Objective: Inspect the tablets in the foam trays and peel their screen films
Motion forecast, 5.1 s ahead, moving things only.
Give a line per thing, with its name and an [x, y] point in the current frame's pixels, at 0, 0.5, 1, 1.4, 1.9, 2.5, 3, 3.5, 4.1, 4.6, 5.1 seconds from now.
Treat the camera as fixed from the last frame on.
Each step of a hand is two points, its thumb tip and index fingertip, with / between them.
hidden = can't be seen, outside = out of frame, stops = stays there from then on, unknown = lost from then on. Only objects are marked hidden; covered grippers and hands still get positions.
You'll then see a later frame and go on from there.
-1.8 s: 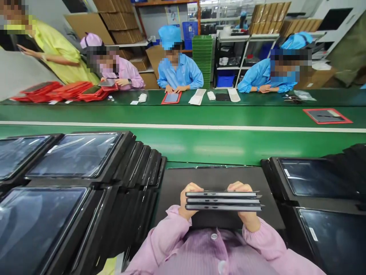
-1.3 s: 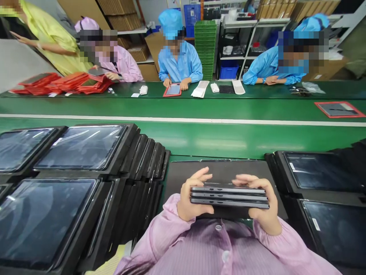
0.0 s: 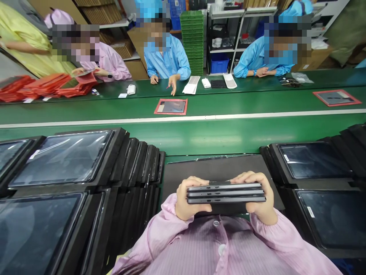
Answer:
gray tablet in clear film: [224, 187] [217, 195] [220, 183] [224, 193] [218, 191] [218, 188] [218, 189] [219, 191] [214, 173] [213, 172] [220, 193]
gray tablet in clear film: [225, 193] [218, 201] [216, 184] [221, 193] [215, 192] [214, 188] [214, 189] [216, 192] [211, 172] [209, 170] [217, 193]
gray tablet in clear film: [226, 200] [219, 208] [212, 184] [217, 194] [211, 193] [210, 189] [211, 190] [212, 192] [207, 171] [206, 169] [213, 193]
left hand: [210, 215]/[199, 186] [203, 220]/[195, 189] [196, 161]/[199, 168] [210, 155]/[208, 146] [207, 153]/[207, 147] [206, 154]/[207, 148] [208, 159]/[207, 147] [210, 164]/[207, 146] [207, 156]/[203, 143] [206, 156]/[202, 144] [211, 163]/[208, 145]
right hand: [248, 212]/[247, 184] [245, 233]/[247, 188] [227, 191]/[226, 170] [218, 175]/[217, 166] [212, 154]/[212, 148] [211, 154]/[210, 149] [213, 160]/[210, 149] [214, 165]/[210, 147] [206, 152]/[208, 145] [205, 153]/[207, 145] [212, 159]/[210, 147]

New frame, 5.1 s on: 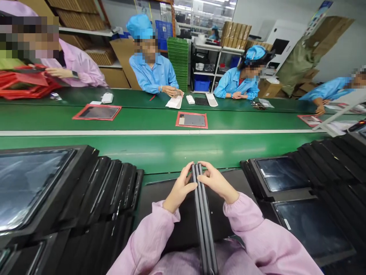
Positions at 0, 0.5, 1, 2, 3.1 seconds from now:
gray tablet in clear film: [208, 218] [209, 218] [209, 220] [230, 233] [228, 232]
gray tablet in clear film: [204, 218] [205, 219] [205, 221] [224, 234] [222, 232]
gray tablet in clear film: [200, 219] [201, 221] [201, 222] [218, 234] [217, 233]
left hand: [197, 184]/[194, 163] [198, 184]/[194, 163] [197, 184]/[195, 163] [214, 205]/[214, 186] [205, 193]/[211, 182]
right hand: [198, 179]/[196, 165] [199, 181]/[198, 164] [197, 180]/[196, 163] [220, 212]/[217, 187] [216, 196]/[215, 184]

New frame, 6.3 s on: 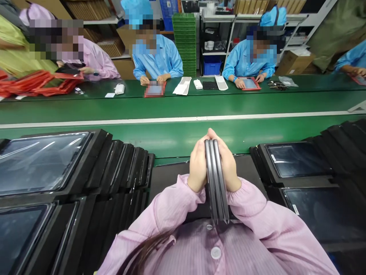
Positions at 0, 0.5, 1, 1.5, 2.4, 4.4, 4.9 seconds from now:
gray tablet in clear film: [221, 180] [218, 171] [220, 201] [235, 229] [237, 232] [206, 205] [195, 203]
gray tablet in clear film: [217, 181] [213, 171] [213, 198] [225, 223] [229, 228] hidden hidden
gray tablet in clear film: [212, 182] [209, 171] [205, 198] [216, 222] [222, 228] hidden hidden
left hand: [202, 137]/[211, 137] [202, 144]/[204, 134] [201, 136]/[206, 126] [213, 177]/[208, 150] [205, 155]/[213, 149] unknown
right hand: [218, 142]/[206, 132] [217, 149]/[213, 131] [222, 141]/[214, 121] [222, 174]/[224, 146] [227, 159]/[215, 142] [230, 179]/[243, 186] [210, 203]/[222, 214]

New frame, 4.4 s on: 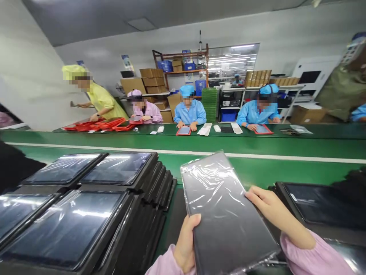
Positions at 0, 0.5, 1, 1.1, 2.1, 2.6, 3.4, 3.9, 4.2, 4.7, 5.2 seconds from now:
gray tablet in clear film: [226, 214] [216, 212] [222, 215] [223, 216] [272, 210] [261, 201] stops
gray tablet in clear film: hidden hidden hidden hidden [197, 215] [220, 214] [223, 212] [248, 205] [227, 203] [235, 216] hidden
gray tablet in clear film: hidden hidden hidden hidden hidden hidden [189, 186] [181, 195] [176, 191] [198, 202] [226, 202]
right hand: [244, 191]/[256, 203] [228, 212]/[239, 229] [241, 243]/[250, 271] [256, 218]/[256, 236] [269, 222]/[262, 205] [246, 200]/[253, 208] [250, 206]/[253, 205] [244, 193]/[243, 178] [218, 204]/[216, 186] [219, 187]/[227, 195] outside

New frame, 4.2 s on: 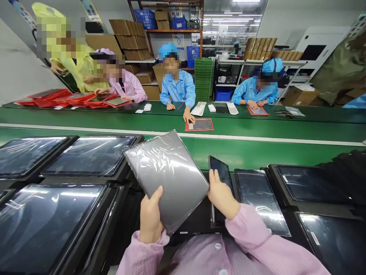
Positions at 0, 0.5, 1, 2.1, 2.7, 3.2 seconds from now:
gray tablet in clear film: [221, 187] [232, 204] hidden [216, 200] [218, 203] [220, 201]
gray tablet in clear film: [167, 180] [192, 192] [222, 189] [175, 194] [180, 201] hidden
left hand: [163, 186]/[162, 183] [172, 207]/[174, 199] [201, 211]/[202, 202] [163, 192]/[162, 189] [166, 196]/[165, 192] unknown
right hand: [212, 188]/[210, 170] [216, 176]/[224, 182] outside [204, 167]/[204, 162] [205, 171]/[209, 172] [242, 177]/[244, 171]

